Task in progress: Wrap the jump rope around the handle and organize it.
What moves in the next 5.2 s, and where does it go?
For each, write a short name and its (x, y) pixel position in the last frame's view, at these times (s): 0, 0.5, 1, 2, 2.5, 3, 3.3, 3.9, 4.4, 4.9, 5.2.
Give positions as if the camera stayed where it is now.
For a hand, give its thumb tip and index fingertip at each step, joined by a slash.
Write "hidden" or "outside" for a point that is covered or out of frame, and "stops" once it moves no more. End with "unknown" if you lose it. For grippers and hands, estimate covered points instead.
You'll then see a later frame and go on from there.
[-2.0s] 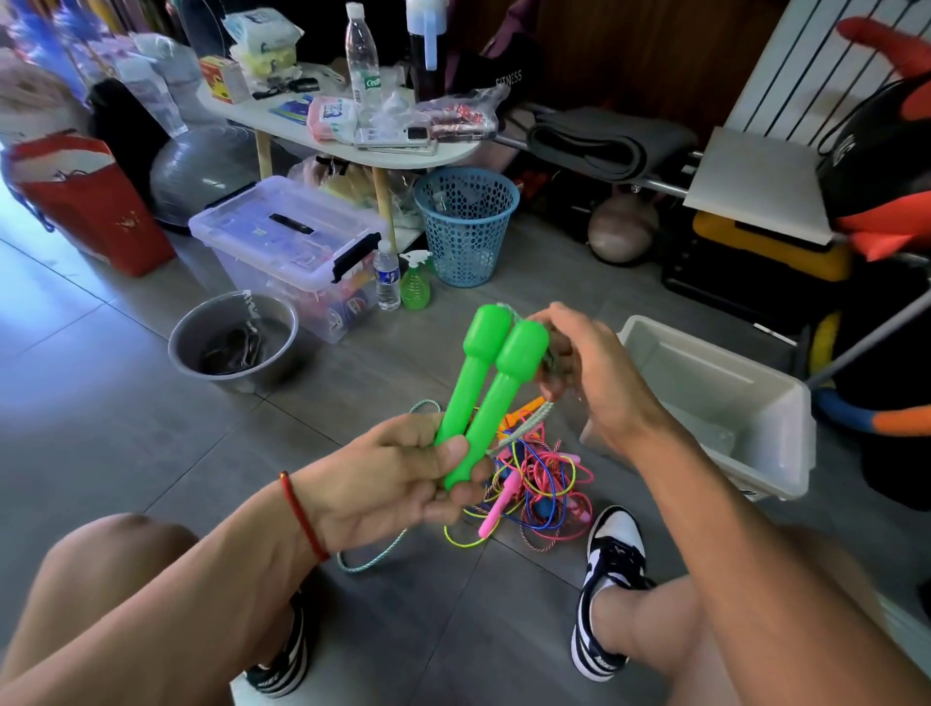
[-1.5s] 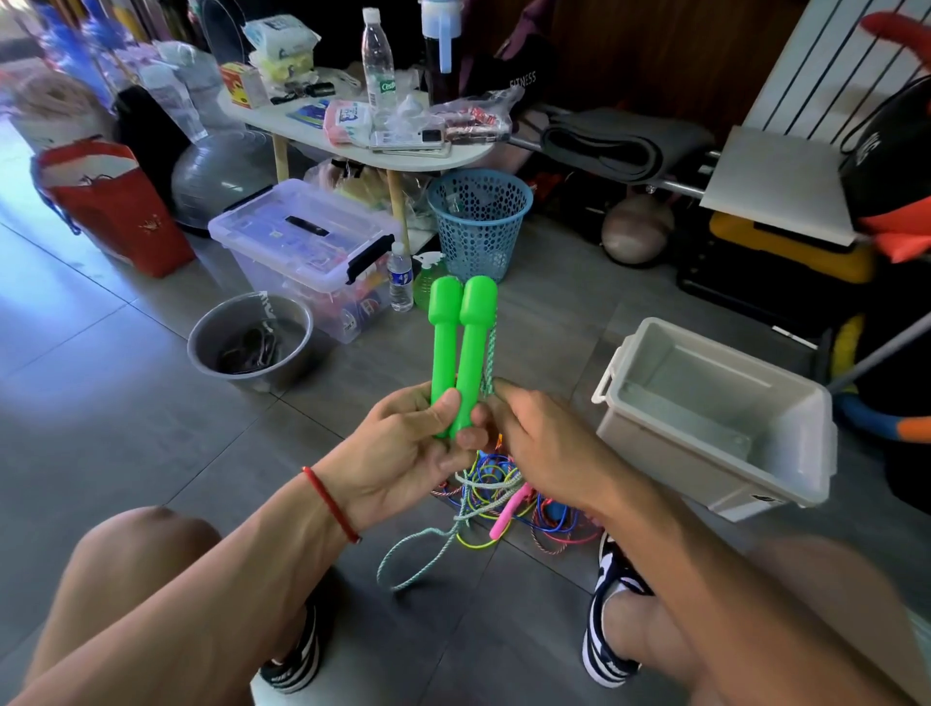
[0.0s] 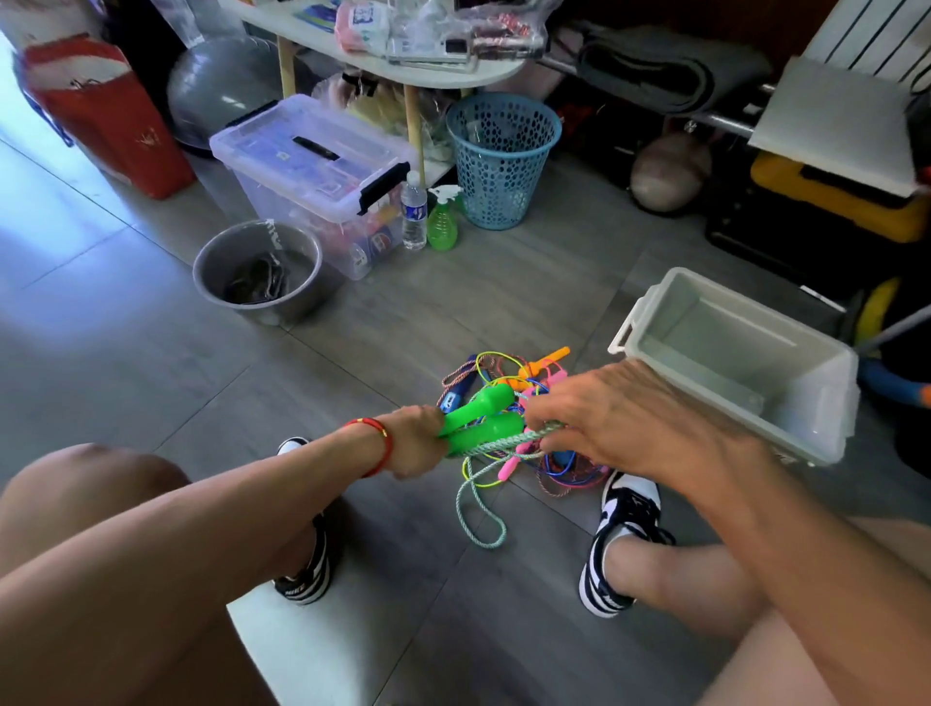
green-handled jump rope: (465, 429) (467, 447) (565, 540) (417, 374) (446, 402) (517, 518) (557, 538) (481, 385) (488, 385) (516, 340) (519, 318)
left hand: (435, 444)/(435, 454) (437, 456)/(433, 453) (510, 526)/(535, 504) (402, 404)/(399, 412) (417, 411)/(411, 406) (473, 500)/(485, 489) (513, 514)/(535, 509) (458, 409)/(452, 419) (455, 402)/(449, 403) (479, 374)/(468, 354) (505, 389)/(488, 334)
right hand: (531, 437)/(535, 422) (523, 456)/(548, 463) (545, 421)/(542, 419) (507, 444)/(487, 458) (569, 498)/(531, 458) (526, 420)/(528, 411) (536, 427)/(534, 420) (506, 420)/(512, 451) (499, 418)/(489, 452) (494, 321)/(503, 377) (497, 326)/(532, 385)

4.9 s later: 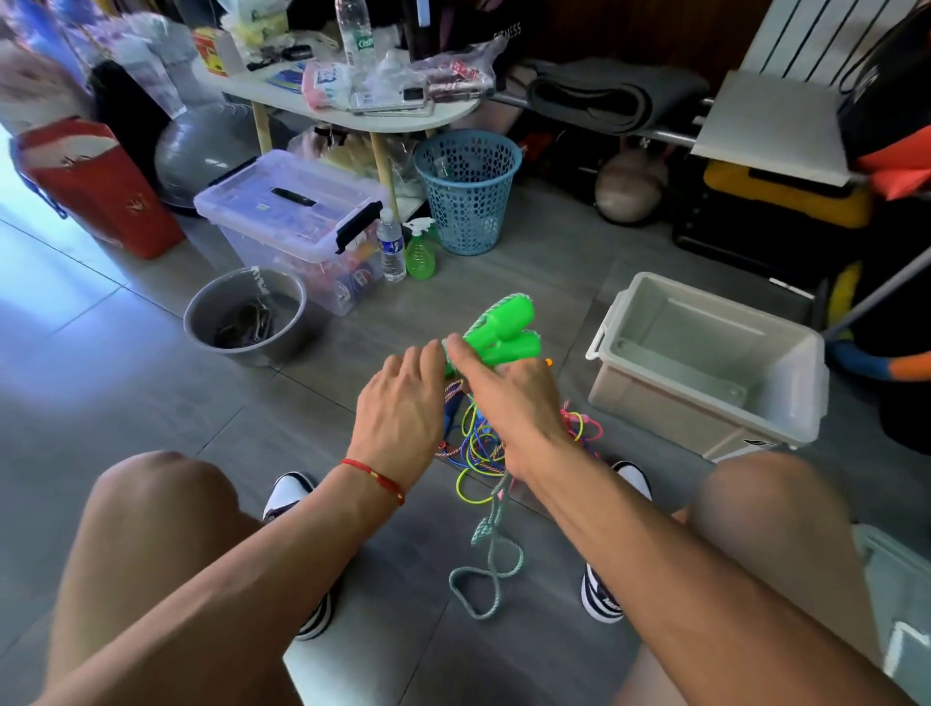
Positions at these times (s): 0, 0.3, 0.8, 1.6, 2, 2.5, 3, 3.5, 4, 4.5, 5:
green-handled jump rope: (473, 349) (469, 328) (457, 356) (410, 340) (449, 390) (493, 460) (466, 399) (432, 382) (502, 350) (470, 375) (440, 362)
left hand: (442, 384)/(433, 368) (464, 395)/(446, 346) (447, 347)/(479, 360) (425, 338)/(421, 346) (464, 402)/(447, 397) (510, 484)/(502, 446) (494, 442)/(472, 396) (460, 401)/(450, 382) (478, 379)/(473, 332) (486, 391)/(502, 376) (452, 384)/(456, 349)
right hand: (447, 333)/(463, 384) (447, 336)/(488, 388) (443, 375)/(449, 381) (484, 373)/(478, 403) (474, 392)/(474, 378) (495, 423)/(497, 412) (493, 423)/(506, 425) (475, 412)/(468, 452) (483, 322)/(489, 382) (477, 360)/(487, 404) (497, 365)/(489, 395)

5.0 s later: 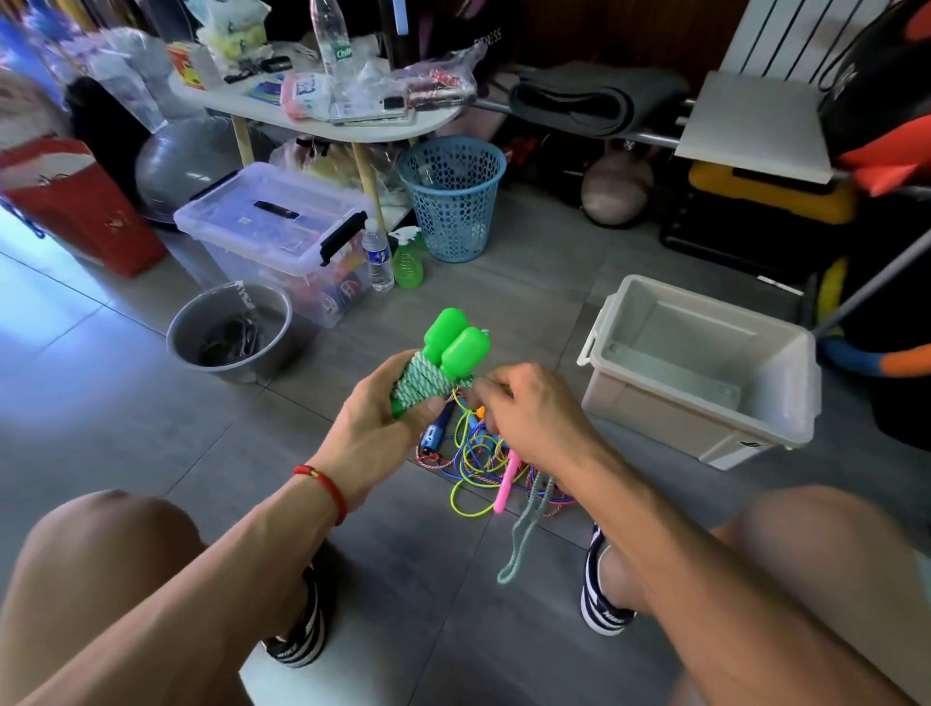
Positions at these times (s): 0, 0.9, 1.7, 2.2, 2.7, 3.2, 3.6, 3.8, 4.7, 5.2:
green-handled jump rope: (425, 380) (439, 402) (357, 386) (418, 418) (411, 390) (425, 364) (426, 387) (419, 384) (441, 364) (424, 357)
left hand: (438, 402)/(441, 366) (445, 378)/(467, 376) (380, 386)/(380, 373) (441, 428)/(451, 408) (431, 406)/(426, 374) (447, 383)/(418, 349) (430, 392)/(454, 397) (433, 387)/(440, 379) (440, 376)/(457, 384) (422, 364)/(435, 374)
right hand: (484, 381)/(476, 412) (439, 372)/(480, 432) (480, 423)/(473, 455) (457, 415)/(455, 451) (456, 403)/(453, 424) (439, 343)/(452, 379) (450, 370)/(448, 391) (463, 379)/(483, 418) (451, 367)/(458, 392) (464, 376)/(470, 410)

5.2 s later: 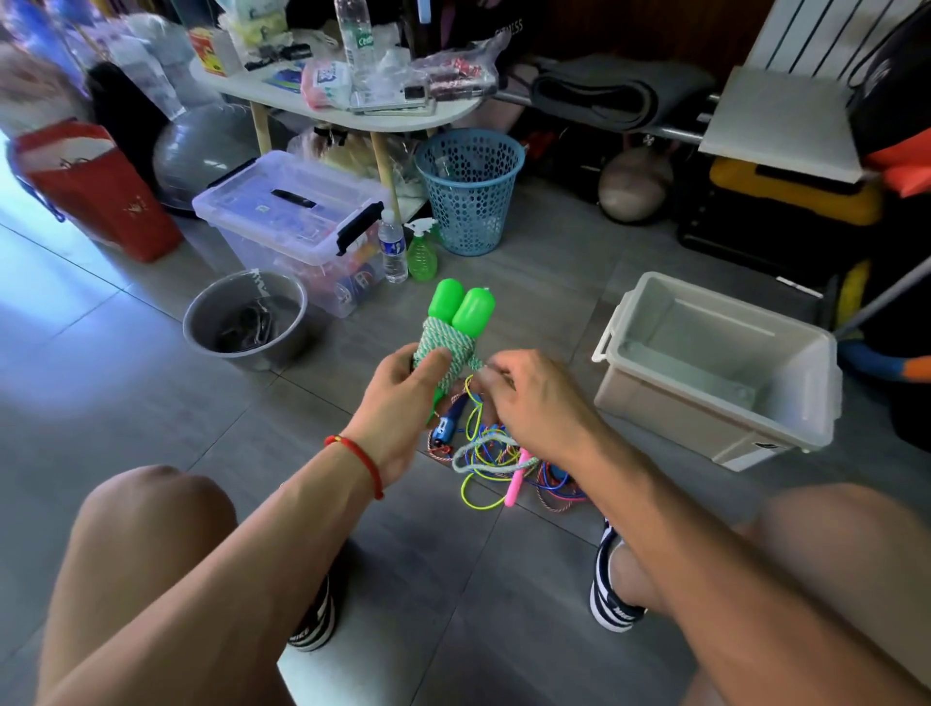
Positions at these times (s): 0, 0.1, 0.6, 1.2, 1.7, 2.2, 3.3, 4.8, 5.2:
green-handled jump rope: (447, 346) (453, 350) (494, 350) (478, 371) (493, 357) (486, 380) (484, 416) (453, 363) (460, 386)
left hand: (444, 354)/(457, 364) (450, 357)/(456, 369) (499, 399)/(486, 348) (484, 406)/(471, 386) (492, 398)/(476, 342) (486, 395)/(502, 402) (494, 441)/(480, 411) (451, 403)/(457, 387) (462, 411)/(457, 389)
right hand: (487, 367)/(492, 401) (485, 370)/(505, 406) (473, 334)/(502, 391) (478, 380)/(507, 413) (481, 349)/(523, 411) (489, 379)/(509, 416) (496, 427)/(526, 422) (492, 428)/(485, 456) (491, 428)/(475, 464)

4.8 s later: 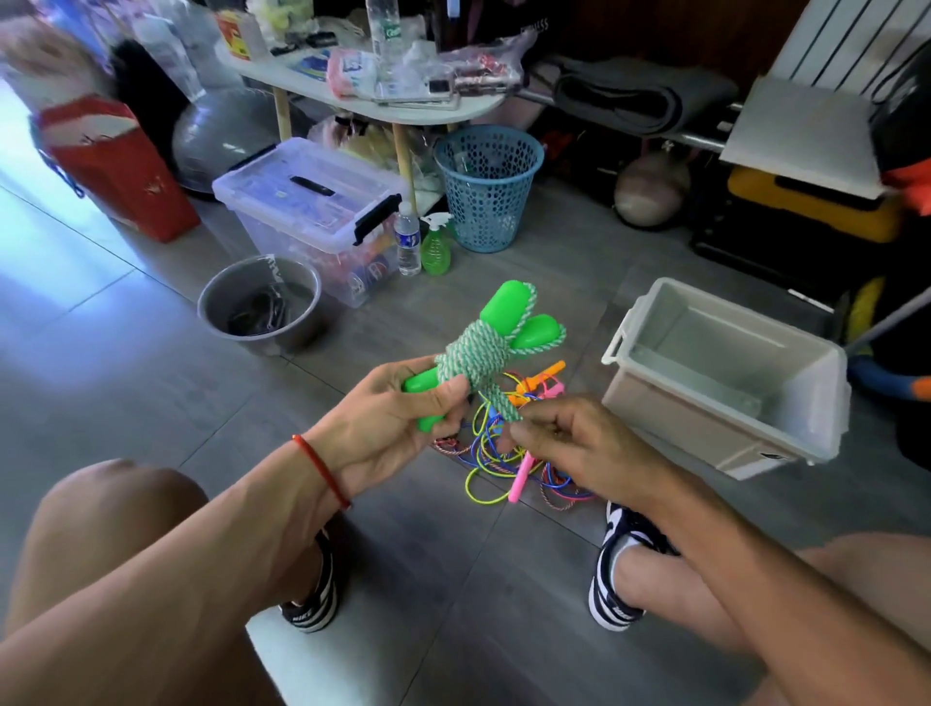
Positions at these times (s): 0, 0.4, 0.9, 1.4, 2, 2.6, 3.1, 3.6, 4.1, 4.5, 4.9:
green-handled jump rope: (477, 355) (481, 378) (522, 334) (505, 346) (490, 346) (508, 370) (499, 360) (489, 371) (486, 378) (486, 385) (474, 395)
left hand: (475, 394)/(480, 379) (482, 403)/(476, 382) (520, 389)/(493, 313) (501, 369)/(527, 381) (512, 378)/(494, 346) (523, 415)/(502, 332) (491, 358)/(489, 328) (492, 334)/(506, 339) (513, 355)/(493, 348) (500, 360)/(507, 329) (489, 352)/(477, 347)
right hand: (512, 421)/(503, 448) (510, 421)/(492, 456) (509, 351)/(520, 396) (501, 383)/(509, 407) (515, 390)/(534, 415) (511, 405)/(528, 389) (520, 372)/(524, 366) (510, 369)/(515, 349) (510, 367)/(514, 366) (513, 375)/(508, 353) (496, 373)/(504, 369)

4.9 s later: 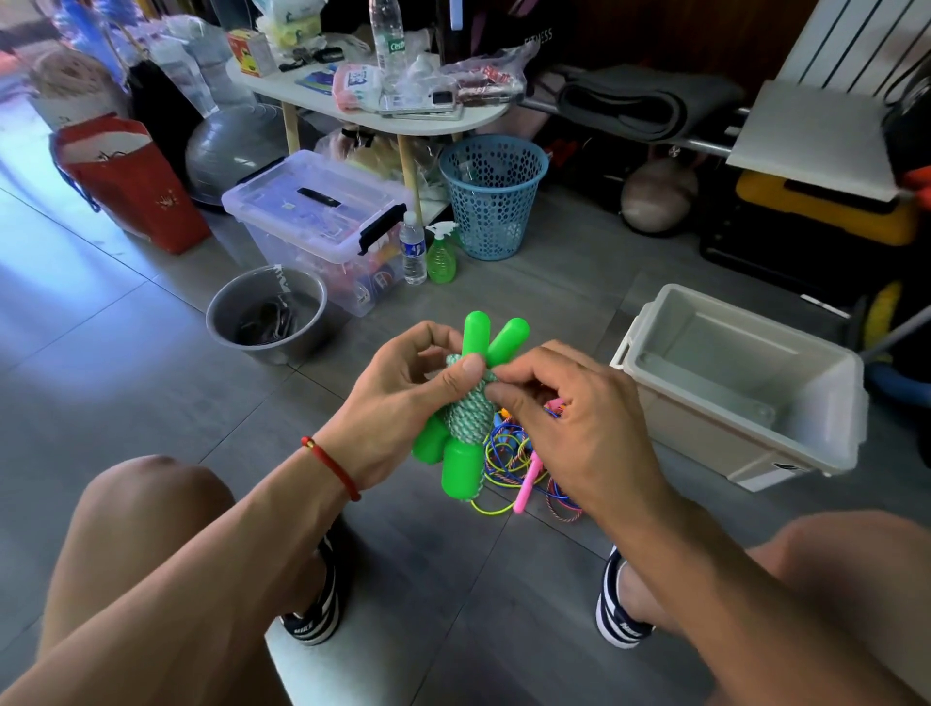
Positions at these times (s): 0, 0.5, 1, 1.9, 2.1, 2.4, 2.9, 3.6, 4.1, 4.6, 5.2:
green-handled jump rope: (468, 406) (462, 423) (459, 443) (480, 425) (479, 427) (476, 432) (491, 432) (508, 429) (496, 430) (507, 421) (497, 416)
left hand: (482, 362)/(472, 356) (485, 389)/(485, 366) (486, 415)/(481, 393) (497, 406)/(511, 392) (500, 404)/(512, 378) (498, 411)/(484, 361) (498, 401)/(502, 393) (499, 411)/(499, 401) (482, 411)/(489, 400) (492, 416)/(501, 397) (479, 411)/(482, 396)
right hand: (490, 383)/(498, 379) (489, 397)/(483, 386) (489, 413)/(497, 408) (503, 401)/(515, 391) (504, 399)/(510, 393) (487, 428)/(505, 406) (498, 424)/(516, 407) (504, 425)/(515, 411) (495, 421)/(502, 406) (498, 420)/(519, 404) (485, 416)/(489, 397)

